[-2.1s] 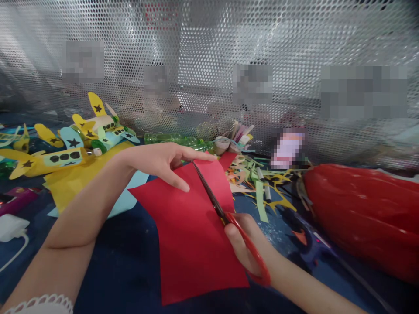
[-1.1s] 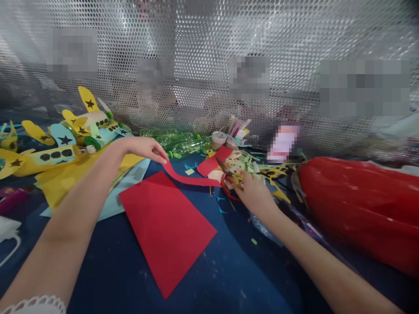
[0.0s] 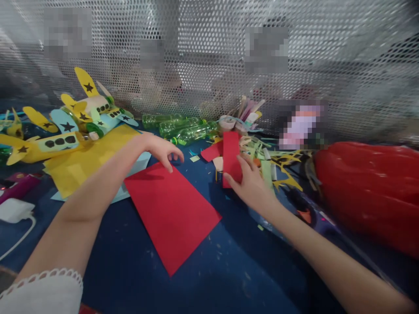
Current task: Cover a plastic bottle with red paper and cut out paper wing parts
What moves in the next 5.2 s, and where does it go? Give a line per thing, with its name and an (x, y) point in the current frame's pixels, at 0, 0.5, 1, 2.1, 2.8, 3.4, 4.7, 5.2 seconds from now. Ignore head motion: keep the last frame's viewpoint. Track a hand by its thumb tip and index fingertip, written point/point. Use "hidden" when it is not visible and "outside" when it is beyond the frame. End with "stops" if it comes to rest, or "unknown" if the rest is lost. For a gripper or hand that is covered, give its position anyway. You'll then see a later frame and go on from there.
red paper sheet: (172, 214) (172, 213) (173, 209) (205, 168) (202, 171) (204, 153) (222, 158) (222, 157)
red paper strip: (231, 159) (237, 144) stops
green plastic bottle: (194, 133) (194, 133) (194, 133) (194, 133) (166, 145) (163, 137) (257, 170) (251, 164)
left hand: (172, 171)/(182, 164) (167, 177)/(177, 169) (177, 148)/(174, 144) (159, 138)/(168, 137) (177, 149)/(175, 141) (176, 141)/(175, 130) (197, 173)/(202, 164) (197, 169)/(203, 156)
right hand: (225, 172)/(232, 156) (202, 198)/(202, 183) (202, 197)/(200, 183) (225, 171)/(224, 168) (221, 175)/(224, 162) (221, 174)/(214, 164) (226, 186)/(232, 162) (227, 183)/(230, 151)

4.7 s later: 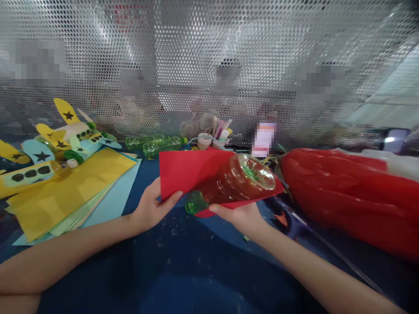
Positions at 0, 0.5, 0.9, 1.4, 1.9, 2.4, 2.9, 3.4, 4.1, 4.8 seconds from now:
red paper sheet: (200, 176) (198, 176) (196, 180) (216, 189) (221, 191) (218, 193) (209, 209) (205, 212) stops
green plastic bottle: (230, 184) (225, 179) (223, 179) (233, 174) (229, 174) (218, 190) (208, 210) (204, 212) stops
left hand: (179, 192)/(183, 183) (178, 189)/(184, 175) (172, 198)/(183, 178) (194, 226)/(205, 188) (215, 235)/(213, 186) (203, 206)/(200, 168) (205, 192)/(205, 178) (176, 180)/(211, 189) (183, 190)/(217, 183) (196, 196)/(213, 181)
right hand: (205, 203)/(209, 178) (204, 200)/(205, 169) (207, 197)/(205, 179) (206, 196)/(206, 175) (239, 189)/(212, 168) (222, 171)/(215, 163) (208, 179)/(200, 175) (207, 186)/(204, 170) (201, 207)/(203, 172) (202, 215)/(184, 190)

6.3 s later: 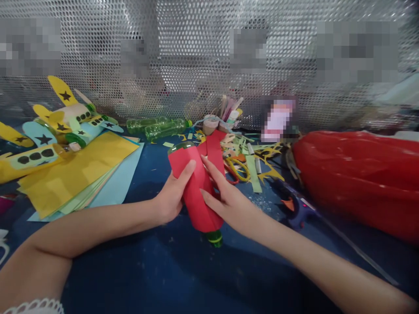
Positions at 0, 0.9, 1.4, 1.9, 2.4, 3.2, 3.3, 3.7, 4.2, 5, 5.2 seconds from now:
red paper sheet: (196, 190) (202, 154) (210, 167) (208, 168) (206, 168) (206, 167) stops
green plastic bottle: (197, 192) (201, 154) (210, 167) stops
right hand: (199, 189)/(199, 154) (207, 178)/(216, 146) (226, 182)/(215, 159) (223, 178)/(220, 167) (221, 170)/(231, 173) (220, 167)/(231, 170) (219, 167)/(231, 170) (220, 170)/(228, 167) (226, 167)/(233, 168) (224, 164)/(235, 164) (219, 173)/(228, 164)

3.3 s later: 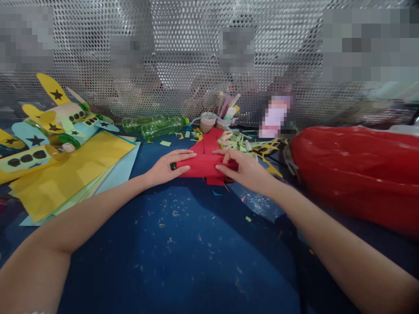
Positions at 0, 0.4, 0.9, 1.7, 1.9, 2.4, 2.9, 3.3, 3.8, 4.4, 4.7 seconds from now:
left hand: (190, 167)/(196, 155) (189, 166)/(197, 157) (188, 165)/(197, 155) (188, 159)/(196, 156) (188, 159)/(195, 157) (190, 164)/(195, 158) (192, 171)/(196, 158) (191, 170)/(195, 160) (192, 169)/(195, 161) (191, 168)/(196, 162) (191, 171)/(195, 165)
right hand: (217, 165)/(229, 167) (218, 168)/(226, 165) (224, 165)/(231, 166) (222, 162)/(233, 162) (217, 172)/(225, 162) (216, 163)/(221, 164) (216, 162)/(220, 163) (216, 162)/(220, 163) (217, 162)/(220, 163) (213, 168)/(218, 164) (212, 169)/(215, 167)

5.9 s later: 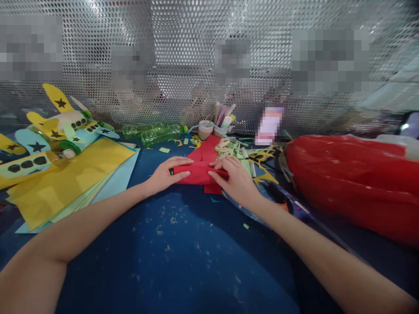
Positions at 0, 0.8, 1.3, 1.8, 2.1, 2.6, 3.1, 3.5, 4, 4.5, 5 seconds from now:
left hand: (190, 173)/(194, 163) (190, 174)/(194, 165) (190, 175)/(194, 165) (190, 177)/(192, 167) (190, 176)/(192, 168) (189, 175)/(192, 172) (190, 178)/(191, 152) (190, 179)/(190, 153) (190, 179)/(186, 153) (189, 175)/(184, 157) (183, 165)/(182, 162)
right hand: (210, 171)/(215, 174) (210, 170)/(214, 173) (210, 171)/(215, 174) (210, 170)/(216, 175) (210, 171)/(217, 175) (211, 172)/(222, 175) (212, 176)/(219, 168) (213, 175)/(211, 165) (219, 169)/(220, 162) (217, 170)/(227, 168) (212, 175)/(224, 173)

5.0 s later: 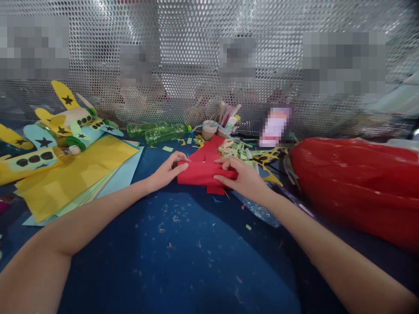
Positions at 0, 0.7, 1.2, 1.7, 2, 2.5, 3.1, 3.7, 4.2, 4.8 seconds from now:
red paper sheet: (205, 174) (206, 173) (207, 176) (206, 173) (206, 174) (205, 174) (206, 174) (205, 174) (204, 173) (211, 163)
green plastic bottle: (205, 174) (206, 173) (208, 176) (208, 173) (207, 174) (207, 174) (206, 175) (206, 174) (205, 173) (212, 163)
left hand: (187, 164)/(186, 161) (194, 179)/(195, 163) (194, 182)/(198, 167) (194, 180)/(195, 165) (193, 179)/(195, 165) (193, 179)/(196, 166) (192, 179)/(195, 169) (193, 175)/(195, 169) (191, 172)/(195, 168) (191, 170)/(203, 166)
right hand: (216, 175)/(227, 174) (218, 171)/(228, 172) (224, 181)/(234, 175) (222, 178)/(215, 164) (222, 177)/(214, 164) (221, 178)/(212, 168) (221, 176)/(221, 173) (218, 174)/(222, 174) (219, 170)/(221, 171) (221, 175)/(229, 162)

